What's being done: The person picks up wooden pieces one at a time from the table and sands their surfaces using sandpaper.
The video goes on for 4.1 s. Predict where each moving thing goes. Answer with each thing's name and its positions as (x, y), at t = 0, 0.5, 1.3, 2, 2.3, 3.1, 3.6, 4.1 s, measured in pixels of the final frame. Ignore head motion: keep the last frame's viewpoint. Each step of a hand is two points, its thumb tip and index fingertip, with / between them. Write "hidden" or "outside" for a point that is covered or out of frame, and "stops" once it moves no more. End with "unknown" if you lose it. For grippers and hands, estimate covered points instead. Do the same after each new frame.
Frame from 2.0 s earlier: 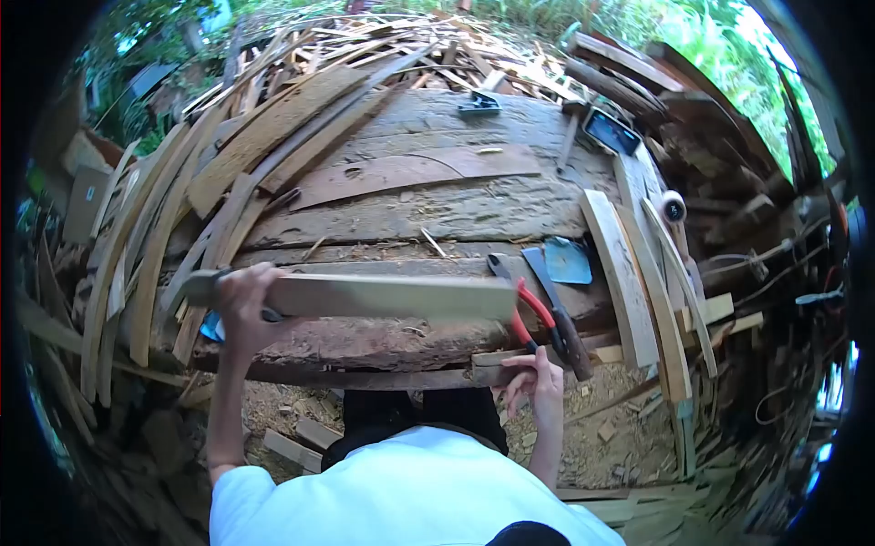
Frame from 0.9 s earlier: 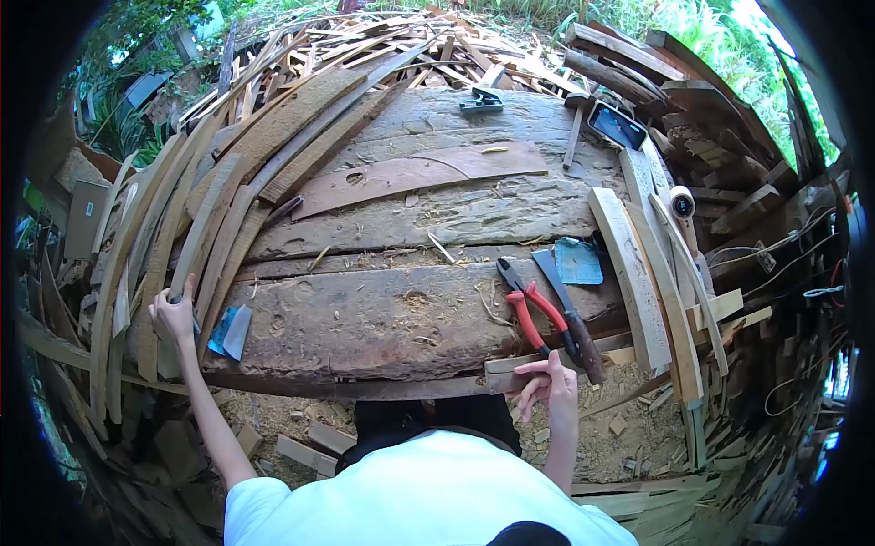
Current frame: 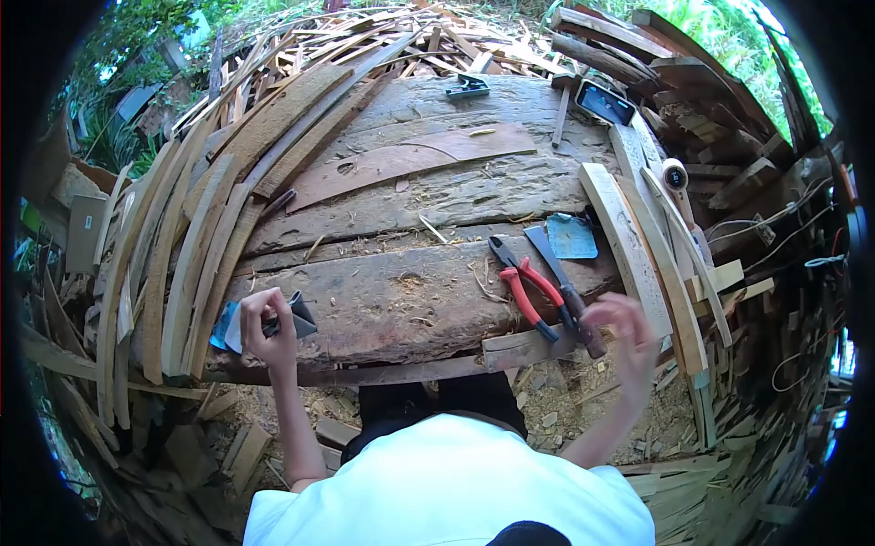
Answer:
tapered wooden piece: (662, 263) (659, 252) (660, 259) (542, 232) (387, 295) (390, 318) (387, 314) (384, 298)
folded dark gray sandpaper: (295, 318) (311, 322) (304, 321) (303, 320) (305, 357) (345, 360) (341, 357) (347, 338)
left hand: (275, 292)/(274, 293) (285, 297)/(288, 295) (275, 296)/(281, 295) (271, 296)/(278, 295) (268, 330)/(266, 327) (373, 336)/(361, 304) (371, 326)/(358, 301) (374, 303)/(359, 286)
right hand: (615, 312)/(602, 297) (675, 302)/(691, 293) (674, 321)/(699, 314) (596, 325)/(630, 287) (457, 341)/(477, 297) (437, 310)/(449, 305) (447, 366)/(438, 332) (461, 316)/(458, 284)

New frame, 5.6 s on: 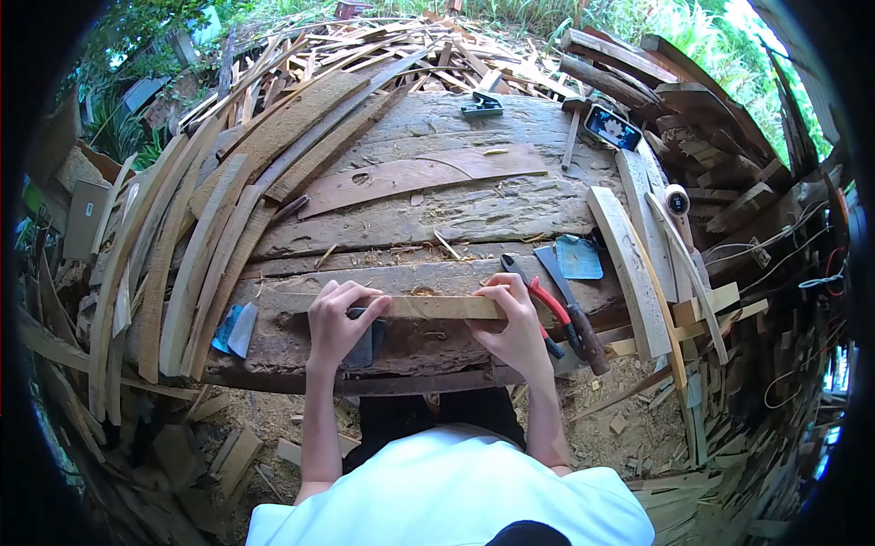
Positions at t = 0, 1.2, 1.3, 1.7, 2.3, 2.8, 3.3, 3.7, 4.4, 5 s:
folded dark gray sandpaper: (364, 341) (453, 301) (441, 314) (515, 305) (472, 307) (422, 311) (529, 320) (374, 325) (442, 303) (508, 302)
left hand: (387, 301)/(376, 298) (465, 307)/(451, 275) (445, 315)/(439, 286) (505, 316)/(516, 275) (472, 317)/(473, 278) (423, 314)/(422, 276) (525, 326)/(534, 286) (376, 300)/(368, 270) (439, 313)/(441, 275) (509, 311)/(505, 273)
right hand: (472, 325)/(480, 295) (479, 322)/(494, 291) (479, 321)/(492, 293) (488, 327)/(504, 282) (480, 321)/(494, 292) (479, 320)/(495, 294) (492, 320)/(501, 289) (478, 318)/(495, 293) (479, 319)/(495, 294) (487, 316)/(498, 290)

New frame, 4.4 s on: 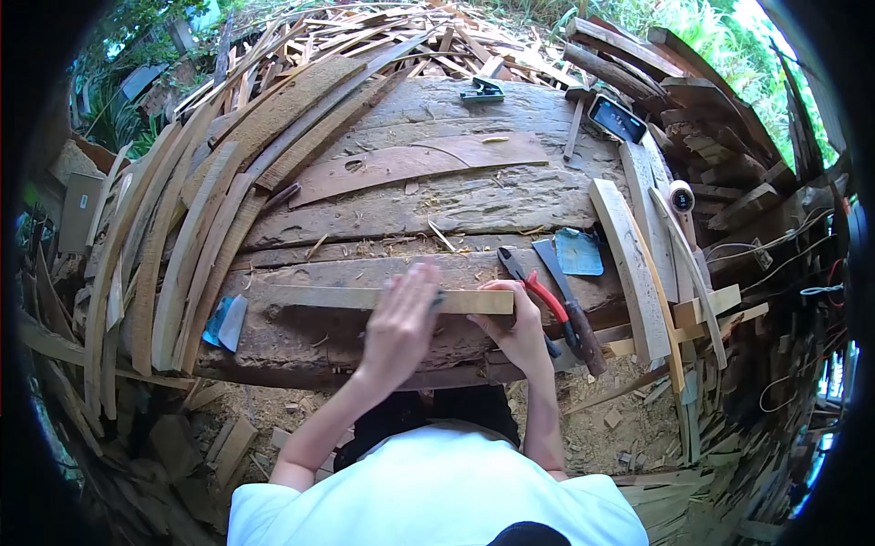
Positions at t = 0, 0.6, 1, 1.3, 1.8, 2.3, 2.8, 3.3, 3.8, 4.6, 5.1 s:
tapered wooden piece: (379, 299) (380, 298) (394, 300) (382, 299) (382, 298) (398, 298) (423, 299) (434, 299) (365, 298) (408, 299) (377, 297)
folded dark gray sandpaper: (435, 299) (503, 299) (385, 293) (325, 313) (447, 306) (376, 279) (391, 290) (396, 286) (429, 288) (378, 287) (452, 292)
left hand: (432, 308)/(434, 270) (504, 309)/(502, 269) (388, 296)/(380, 264) (319, 287)/(307, 262) (443, 328)/(441, 279) (359, 301)/(366, 275) (383, 340)/(402, 303) (408, 317)/(405, 300) (433, 307)/(429, 293) (393, 308)/(385, 299) (466, 319)/(460, 305)

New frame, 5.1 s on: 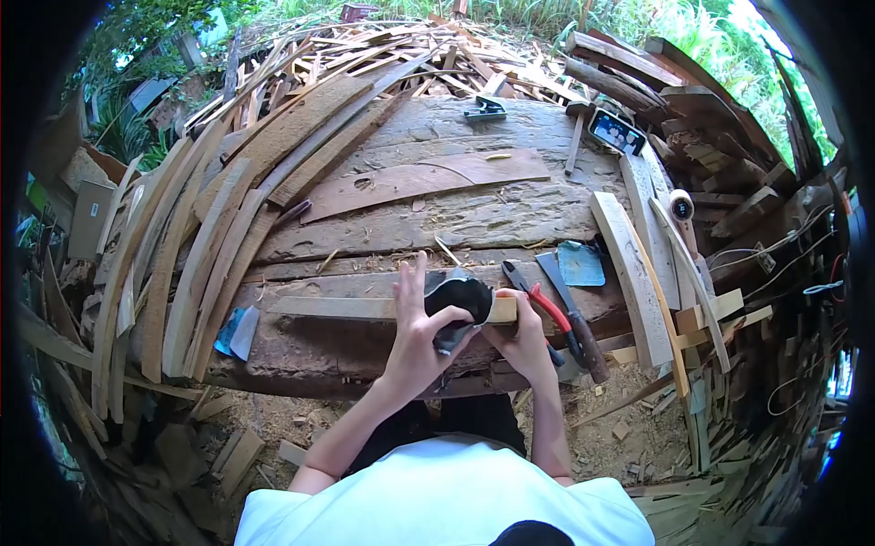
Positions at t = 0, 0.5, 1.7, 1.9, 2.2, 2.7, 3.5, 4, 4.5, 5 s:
tapered wooden piece: (386, 308) (390, 310) (377, 308) (413, 309) (393, 309) (395, 309) (426, 309) (455, 310) (436, 309) (391, 308)
folded dark gray sandpaper: (458, 303) (498, 301) (414, 302) (383, 298) (499, 300) (352, 307) (403, 312) (430, 306) (415, 310) (499, 322)
left hand: (471, 328)/(465, 315) (502, 342)/(525, 313) (418, 332)/(432, 305) (398, 325)/(408, 297) (487, 343)/(522, 315) (366, 328)/(369, 306) (408, 327)/(406, 299) (433, 304)/(425, 284) (410, 312)/(402, 298) (482, 323)/(496, 295)

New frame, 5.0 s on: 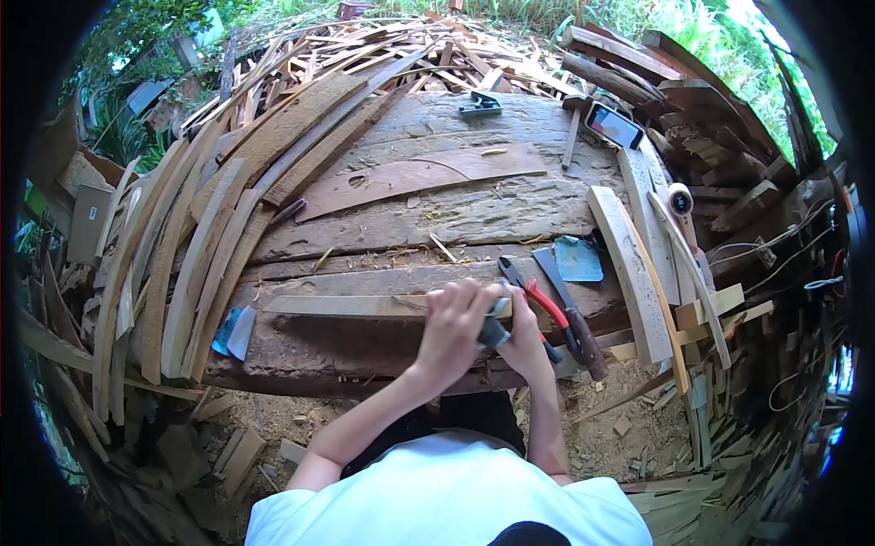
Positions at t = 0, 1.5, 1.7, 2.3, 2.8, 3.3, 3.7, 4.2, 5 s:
tapered wooden piece: (386, 306) (387, 305) (376, 304) (414, 305) (389, 306) (391, 307) (427, 306) (391, 306) (386, 307)
folded dark gray sandpaper: (494, 319) (343, 301) (442, 298) (393, 303) (502, 309) (336, 308) (405, 295) (367, 306) (505, 315)
left hand: (477, 320)/(490, 291) (357, 295)/(336, 280) (448, 303)/(439, 273) (397, 295)/(392, 286) (499, 305)/(502, 284) (339, 295)/(332, 293) (418, 289)/(400, 283) (365, 298)/(357, 285) (492, 312)/(506, 290)

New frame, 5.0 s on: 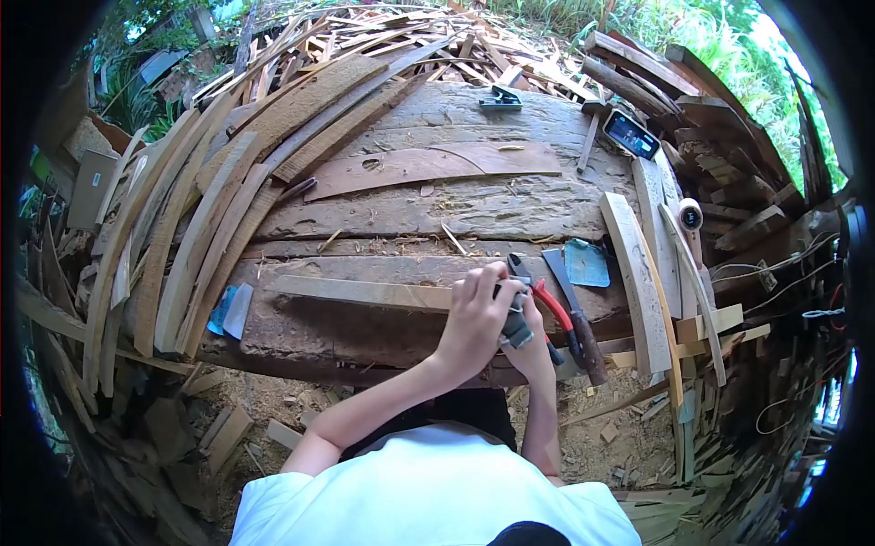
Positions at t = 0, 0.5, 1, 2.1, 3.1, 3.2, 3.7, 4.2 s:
tapered wooden piece: (392, 295) (397, 295) (402, 303) (400, 298) (400, 297) (404, 297) (406, 301) (413, 300)
folded dark gray sandpaper: (514, 313) (304, 282) (346, 288) (478, 311) (493, 318) (530, 336) (333, 282) (314, 276)
left hand: (501, 308)/(517, 288) (302, 281)/(293, 264) (353, 269)/(345, 262) (481, 313)/(479, 295) (494, 314)/(493, 299) (523, 329)/(530, 310) (338, 272)/(326, 270) (316, 268)/(306, 262)
right hand: (487, 327)/(502, 295) (479, 315)/(501, 283) (486, 318)/(500, 290) (545, 289)/(499, 289) (562, 290)/(507, 285) (562, 294)/(514, 292) (565, 293)/(502, 286) (535, 299)/(523, 282)

